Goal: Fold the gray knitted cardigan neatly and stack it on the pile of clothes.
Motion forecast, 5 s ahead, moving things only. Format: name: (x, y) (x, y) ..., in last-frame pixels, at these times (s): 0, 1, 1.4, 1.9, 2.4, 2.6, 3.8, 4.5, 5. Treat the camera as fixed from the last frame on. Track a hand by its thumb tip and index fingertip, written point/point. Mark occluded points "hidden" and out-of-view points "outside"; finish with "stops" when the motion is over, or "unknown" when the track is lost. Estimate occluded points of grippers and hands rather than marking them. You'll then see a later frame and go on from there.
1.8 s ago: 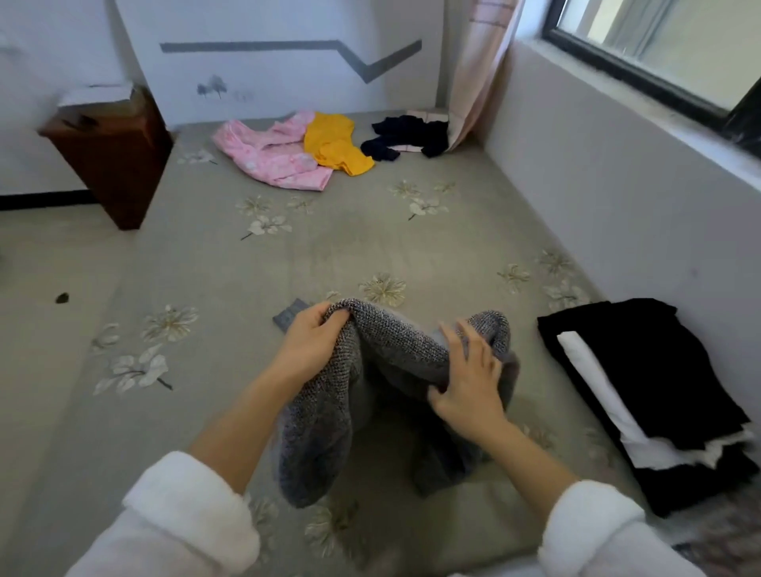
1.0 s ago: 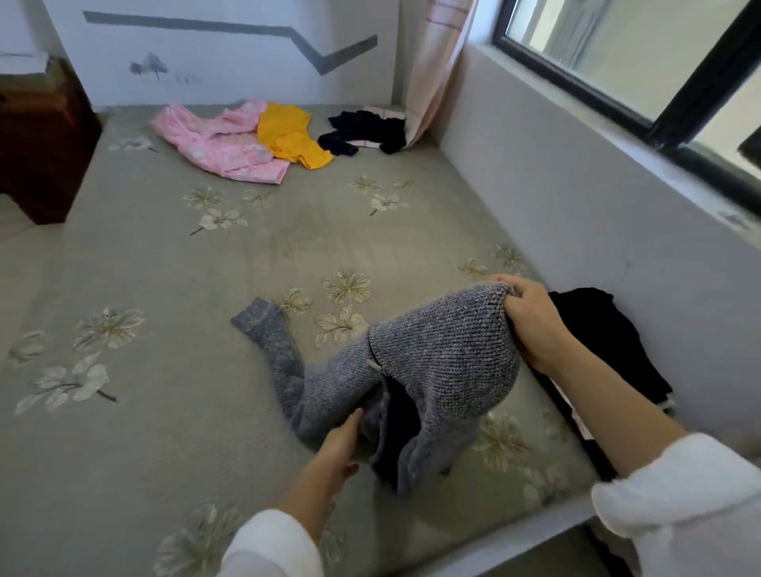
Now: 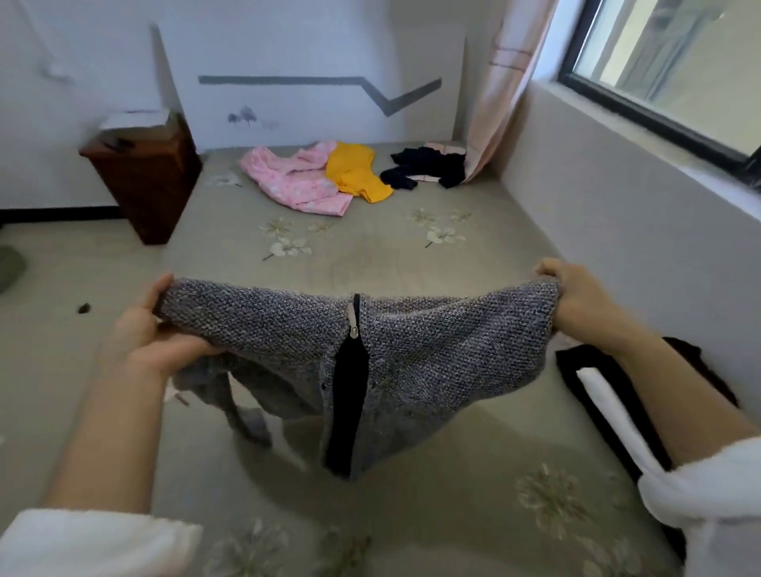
gray knitted cardigan: (375, 357) (335, 332) (347, 385) (346, 381) (344, 402) (347, 409) (342, 457) (346, 412) (354, 411)
left hand: (196, 273)/(214, 278) (191, 350)/(198, 346) (297, 503)/(297, 506) (315, 471)/(307, 470) (331, 518)/(338, 531) outside/(342, 560) outside (342, 507)/(336, 468) (394, 469)/(386, 436)
right hand: (529, 300)/(535, 296) (476, 314)/(458, 306) (449, 468)/(448, 470) (391, 457)/(395, 449) (398, 488)/(402, 490) (406, 543)/(406, 514) outside (404, 475)/(409, 461) (492, 414)/(500, 408)

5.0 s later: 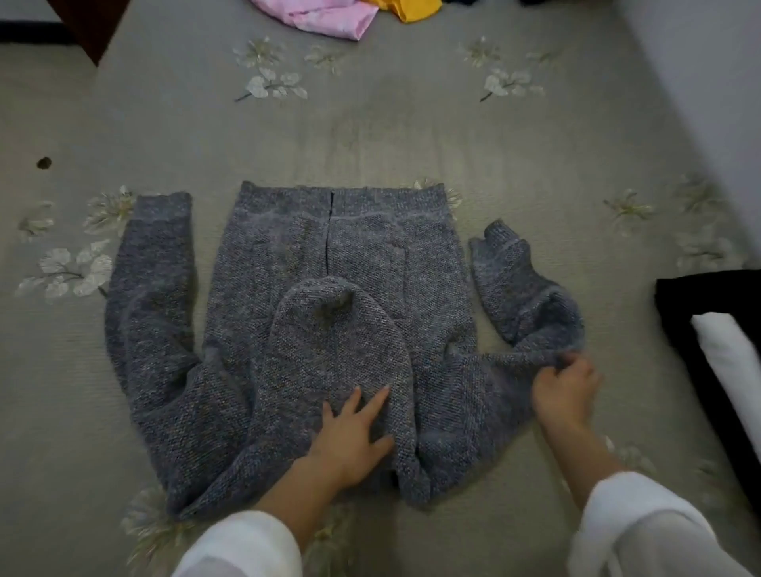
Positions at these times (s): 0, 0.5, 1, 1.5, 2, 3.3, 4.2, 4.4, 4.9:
gray knitted cardigan: (339, 345) (342, 346) (345, 359) (401, 357) (384, 353) (334, 338) (326, 336) (322, 335) (307, 354)
left hand: (391, 434)/(384, 383) (396, 441)/(388, 402) (475, 474)/(482, 425) (481, 486)/(488, 464) (482, 499)/(493, 487) (440, 493)/(439, 468) (109, 425)/(126, 429) (146, 372)/(157, 382) (44, 525)/(63, 509)
right hand: (553, 372)/(566, 364) (568, 321)/(578, 320) (641, 430)/(622, 429) outside (680, 407)/(677, 408) (424, 414)/(445, 343) (264, 456)/(273, 372) (265, 459)/(273, 369) (237, 441)/(259, 381)

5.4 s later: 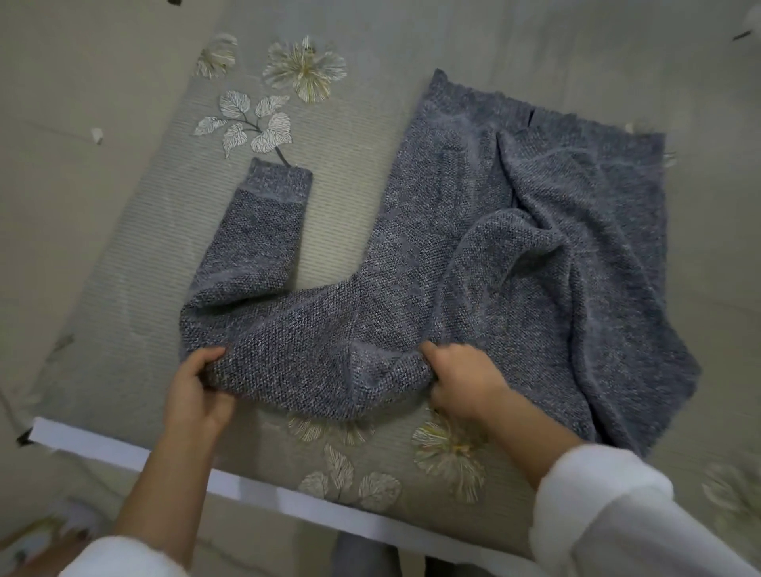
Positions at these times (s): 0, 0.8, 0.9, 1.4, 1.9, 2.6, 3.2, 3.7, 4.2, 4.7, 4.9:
gray knitted cardigan: (493, 285) (498, 343) (499, 339) (504, 333) (508, 327) (514, 334) (520, 368) (517, 358) (518, 362) (499, 329) (495, 323)
left hand: (231, 351)/(233, 335) (276, 285)/(275, 284) (324, 258)/(315, 257) (476, 401)/(471, 341) (435, 382)/(432, 315) (436, 440)/(476, 390) (439, 476)/(424, 420) (442, 480)/(426, 423) (468, 350)/(460, 368) (489, 206)/(475, 222) (482, 205)/(472, 208)
right hand: (439, 379)/(423, 353) (449, 350)/(453, 316) (472, 316)/(465, 308) (555, 231)/(532, 252) (587, 200)/(615, 187) (506, 335)/(531, 297) (597, 454)/(622, 412) (589, 466)/(573, 442) (577, 361)/(584, 341) (540, 311)/(541, 292) (538, 327)/(547, 297)

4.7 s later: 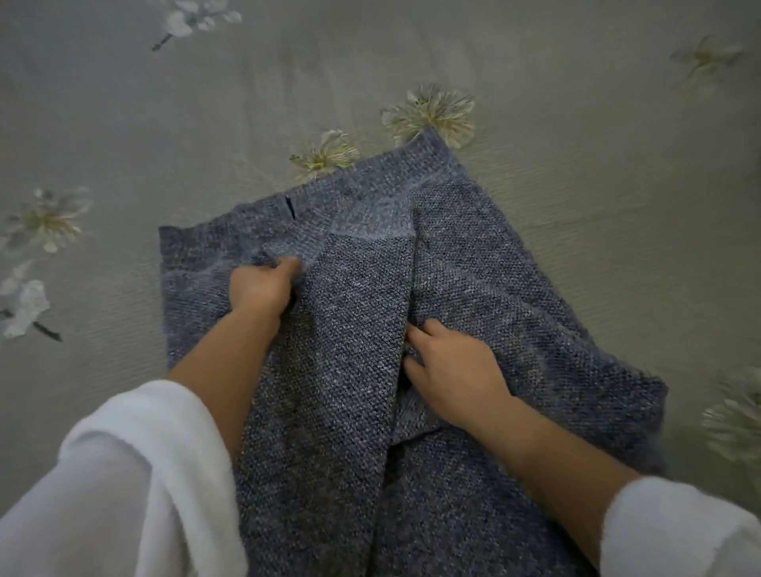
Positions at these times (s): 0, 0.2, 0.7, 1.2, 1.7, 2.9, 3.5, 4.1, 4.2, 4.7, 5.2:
gray knitted cardigan: (386, 381) (379, 377) (367, 375) (391, 387) (390, 406) (416, 487) outside (407, 496) (392, 474) (408, 432) (406, 445)
left hand: (295, 255)/(288, 281) (287, 258)/(277, 267) (276, 250)/(255, 259) (361, 214)/(355, 201) (374, 508)/(336, 440) outside outside (211, 413)/(202, 373) (188, 379)/(192, 351) (354, 419)/(318, 374) (239, 466)/(172, 488)
right hand: (399, 348)/(395, 320) (408, 368)/(402, 324) (373, 373)/(379, 320) (444, 425)/(439, 368) (465, 482)/(469, 410) outside/(557, 539) outside (483, 295)/(455, 272) (463, 284)/(442, 266) (442, 371)/(443, 314) (528, 352)/(563, 307)

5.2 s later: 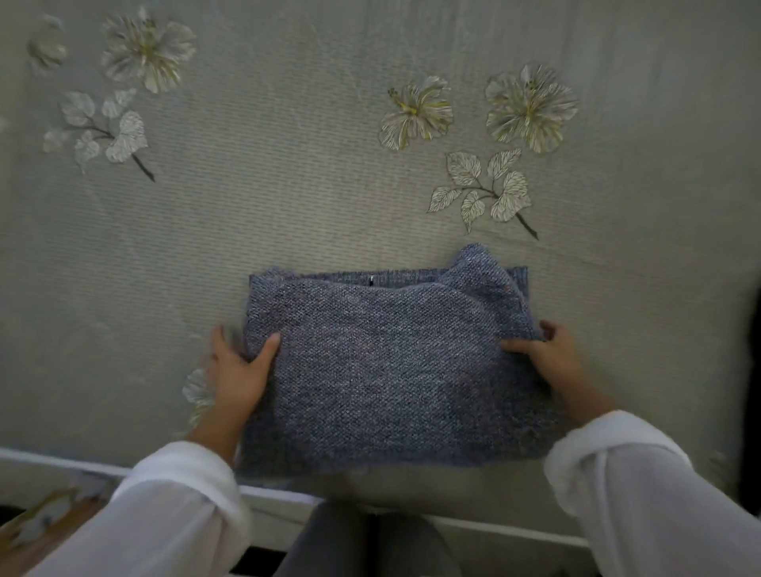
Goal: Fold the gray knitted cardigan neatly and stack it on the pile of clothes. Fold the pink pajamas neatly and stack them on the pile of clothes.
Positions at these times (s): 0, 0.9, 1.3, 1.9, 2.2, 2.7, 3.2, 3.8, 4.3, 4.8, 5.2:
gray knitted cardigan: (392, 369) (602, 534) outside outside outside outside outside outside outside hidden hidden
left hand: (281, 336)/(228, 328) (452, 409)/(455, 377) outside outside outside outside outside outside outside/(618, 496) outside outside
right hand: (497, 344)/(539, 323) outside outside outside outside outside outside outside outside/(759, 547) outside outside

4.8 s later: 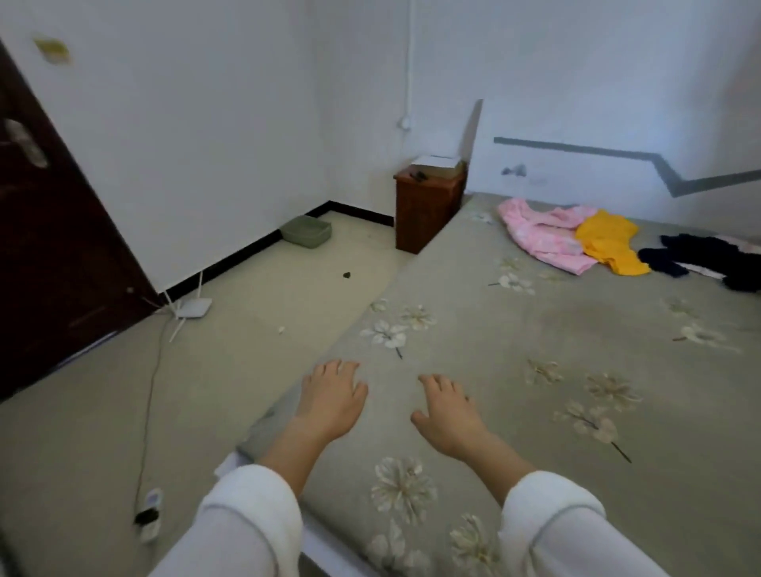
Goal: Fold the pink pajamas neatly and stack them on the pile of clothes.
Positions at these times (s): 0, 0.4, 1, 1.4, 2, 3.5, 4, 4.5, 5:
pink pajama top: (547, 234) (547, 234) (547, 234) (547, 234) (547, 234) (547, 234) (547, 234) (531, 238) (514, 228)
left hand: (362, 377)/(356, 359) (270, 297)/(269, 290) (189, 248)/(196, 245) (196, 224)/(204, 221) (315, 194)/(324, 192) (484, 179)/(487, 182) (500, 201)/(516, 194) (487, 209)/(493, 216) (509, 202)/(505, 214)
right hand: (413, 407)/(421, 373) (318, 323)/(324, 301) (235, 263)/(248, 250) (235, 250)/(251, 240) (336, 213)/(352, 211) (494, 197)/(507, 202) (504, 213)/(516, 217) (500, 227)/(506, 230) (493, 207)/(500, 199)

